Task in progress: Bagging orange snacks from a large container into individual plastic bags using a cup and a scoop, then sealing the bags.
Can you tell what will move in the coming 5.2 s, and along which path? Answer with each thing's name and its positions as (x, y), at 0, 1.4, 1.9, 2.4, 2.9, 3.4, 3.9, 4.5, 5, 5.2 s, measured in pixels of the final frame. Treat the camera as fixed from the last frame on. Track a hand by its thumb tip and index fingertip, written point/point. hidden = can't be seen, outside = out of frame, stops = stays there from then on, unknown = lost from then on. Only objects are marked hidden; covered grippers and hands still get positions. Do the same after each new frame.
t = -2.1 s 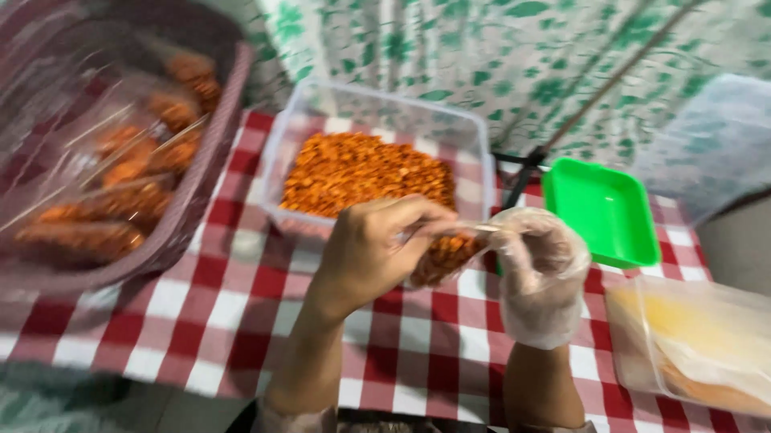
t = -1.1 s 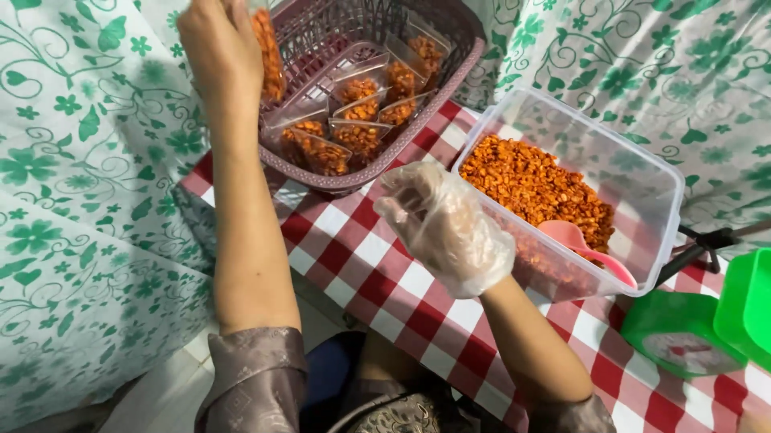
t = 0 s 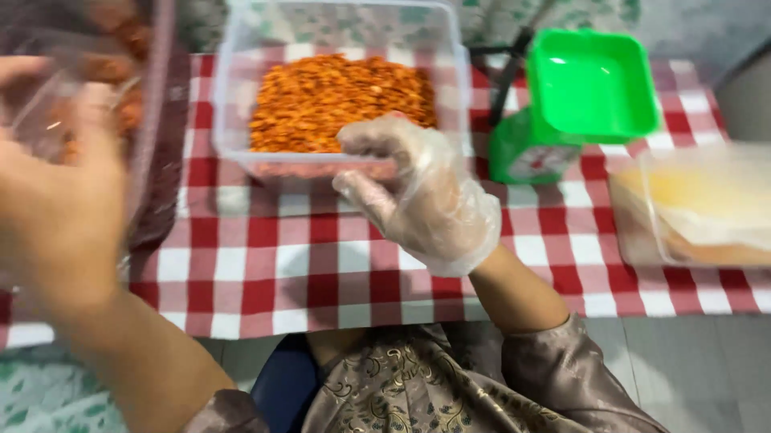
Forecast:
clear plastic zip bag: hidden hidden hidden (717, 142) (533, 95) (398, 54) (415, 72) (377, 95) (367, 104) (366, 103)
left hand: (166, 80)/(129, 63) (632, 183)/(641, 188) (656, 189)/(668, 188) (670, 167)/(679, 159) (445, 128)/(454, 107) (317, 70)/(302, 47) (446, 142)/(370, 19) (479, 137)/(416, 38) (439, 137)/(430, 57) (439, 90)/(446, 47)
right hand: (337, 177)/(350, 136) (770, 250)/outside (745, 235)/(754, 218) (748, 182)/(737, 177) (587, 98)/(610, 59) (488, 66)/(485, 76) (457, 77)/(451, 83) (471, 71)/(444, 87) (435, 108)/(430, 93) (451, 111)/(445, 104)

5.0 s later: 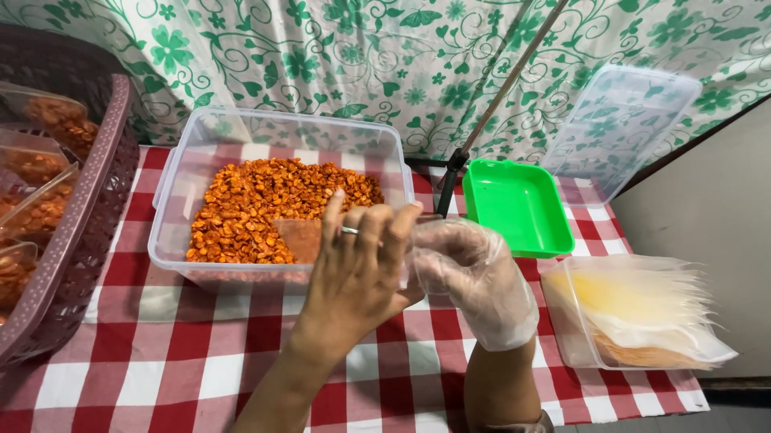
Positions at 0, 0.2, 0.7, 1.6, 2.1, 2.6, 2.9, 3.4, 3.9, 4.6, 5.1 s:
clear plastic zip bag: (349, 241) (349, 240) (341, 227) (376, 196) (377, 195) (373, 197) (372, 197) (374, 208) stops
left hand: (413, 271)/(413, 209) (417, 234)/(429, 206) (405, 228)/(409, 203) (365, 237)/(305, 150) (323, 192)/(310, 174) (324, 185)/(307, 172) (328, 186)/(318, 185) (320, 191)/(308, 196) (317, 199)/(309, 200) (318, 184)/(317, 171) (309, 190)/(306, 197)
right hand: (416, 259)/(411, 240) (429, 256)/(424, 250) (423, 261)/(432, 232) (433, 242)/(427, 218) (427, 244)/(423, 216) (423, 255)/(419, 224) (420, 254)/(419, 224) (422, 258)/(420, 212) (426, 260)/(429, 201) (424, 253)/(432, 201) (423, 260)/(431, 205)

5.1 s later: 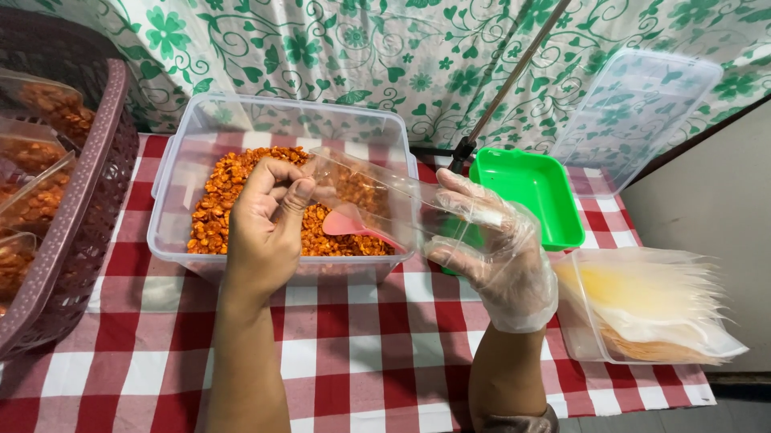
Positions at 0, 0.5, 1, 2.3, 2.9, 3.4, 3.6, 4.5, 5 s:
left hand: (310, 181)/(307, 189) (321, 189)/(309, 171) (313, 184)/(309, 176) (314, 186)/(308, 179) (312, 184)/(307, 182) stops

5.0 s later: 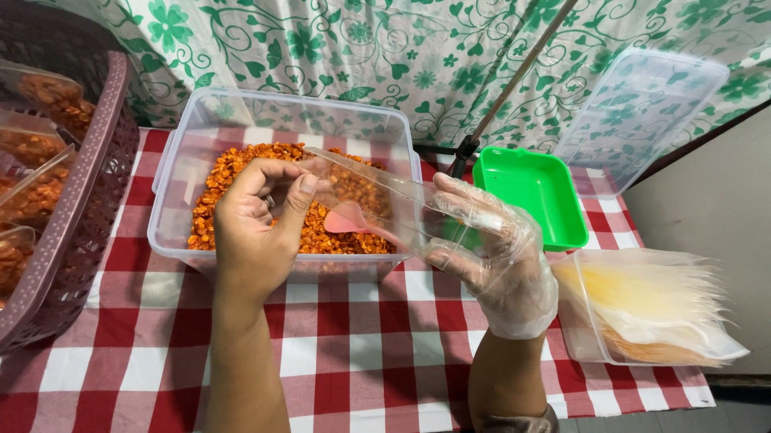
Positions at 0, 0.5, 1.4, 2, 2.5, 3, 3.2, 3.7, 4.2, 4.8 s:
clear plastic zip bag: (379, 202) (379, 202) (351, 172) (312, 181) (264, 167) (259, 167) (255, 169) (253, 166) (263, 164) (267, 165)
pink plastic scoop: (348, 219) (348, 219) (348, 219) (348, 219) (348, 219) (339, 220) (343, 217) (328, 150) (331, 144) (332, 192)
left hand: (311, 181)/(307, 182) (313, 183)/(307, 181) (422, 230)/(456, 202) (365, 209)/(292, 143) (310, 172)/(237, 107) (307, 174)/(230, 120) (306, 173)/(232, 119) (303, 173)/(226, 120) (307, 175)/(234, 122) (312, 177)/(241, 124)
right hand: (427, 259)/(435, 198) (424, 257)/(433, 197) (415, 258)/(416, 191) (427, 240)/(439, 181) (394, 211)/(378, 192) (362, 222)/(386, 244) (375, 217)/(387, 219) (357, 146)/(374, 155) (362, 151)/(368, 154) (367, 184)/(378, 191)

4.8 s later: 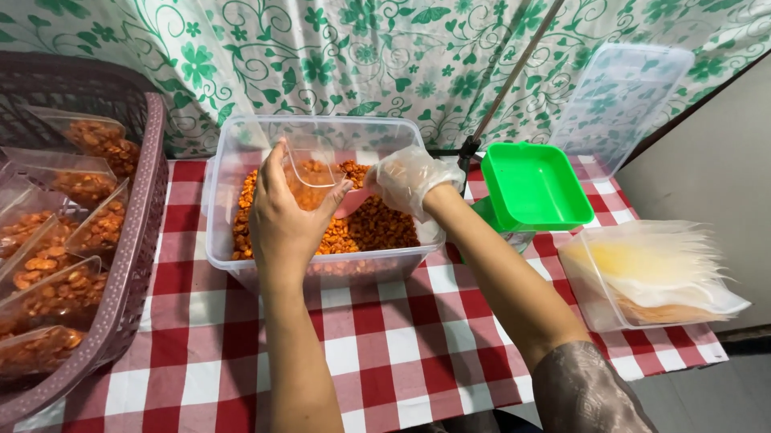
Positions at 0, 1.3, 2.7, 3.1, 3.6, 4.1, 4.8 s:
clear plastic zip bag: (310, 178) (308, 181) (312, 179) (285, 183) (316, 179) (318, 185) (308, 181)
pink plastic scoop: (353, 201) (359, 220) (350, 224) (349, 200) (367, 147) (355, 148) (363, 176)
left hand: (350, 184)/(283, 144) (350, 182)/(280, 144) (355, 189)/(286, 140) (336, 194)/(244, 142) (353, 189)/(279, 134) (359, 188)/(290, 139) (347, 181)/(280, 147)
right hand: (385, 190)/(395, 196) (390, 215)/(399, 214) (369, 214)/(372, 213) (368, 187)/(370, 198) (417, 142)/(410, 143) (406, 135)/(404, 136) (399, 167)/(409, 175)

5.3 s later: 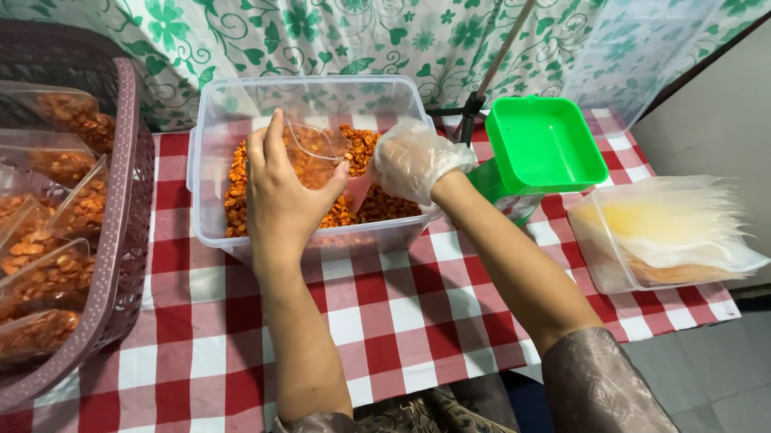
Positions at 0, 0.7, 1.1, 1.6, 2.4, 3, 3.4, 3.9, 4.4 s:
clear plastic zip bag: (313, 156) (278, 153) (297, 148) (303, 147) (302, 148) (303, 153) stops
pink plastic scoop: (358, 189) (342, 147) (351, 83) (317, 77) (354, 163) (345, 197) (344, 194) (342, 202) (341, 195)
left hand: (345, 167)/(278, 112) (318, 146)/(228, 106) (336, 152)/(253, 103) (335, 154)/(259, 106) (344, 156)/(266, 103) (342, 156)/(269, 106) (342, 156)/(270, 105) (340, 156)/(267, 105) (338, 154)/(261, 106)
right hand: (397, 164)/(408, 172) (377, 134)/(372, 144) (405, 87)/(405, 86) (389, 75)/(397, 83) (390, 154)/(379, 161) (366, 172)/(374, 180) (366, 176)/(378, 185) (360, 183)/(362, 181) (358, 177)/(363, 180)

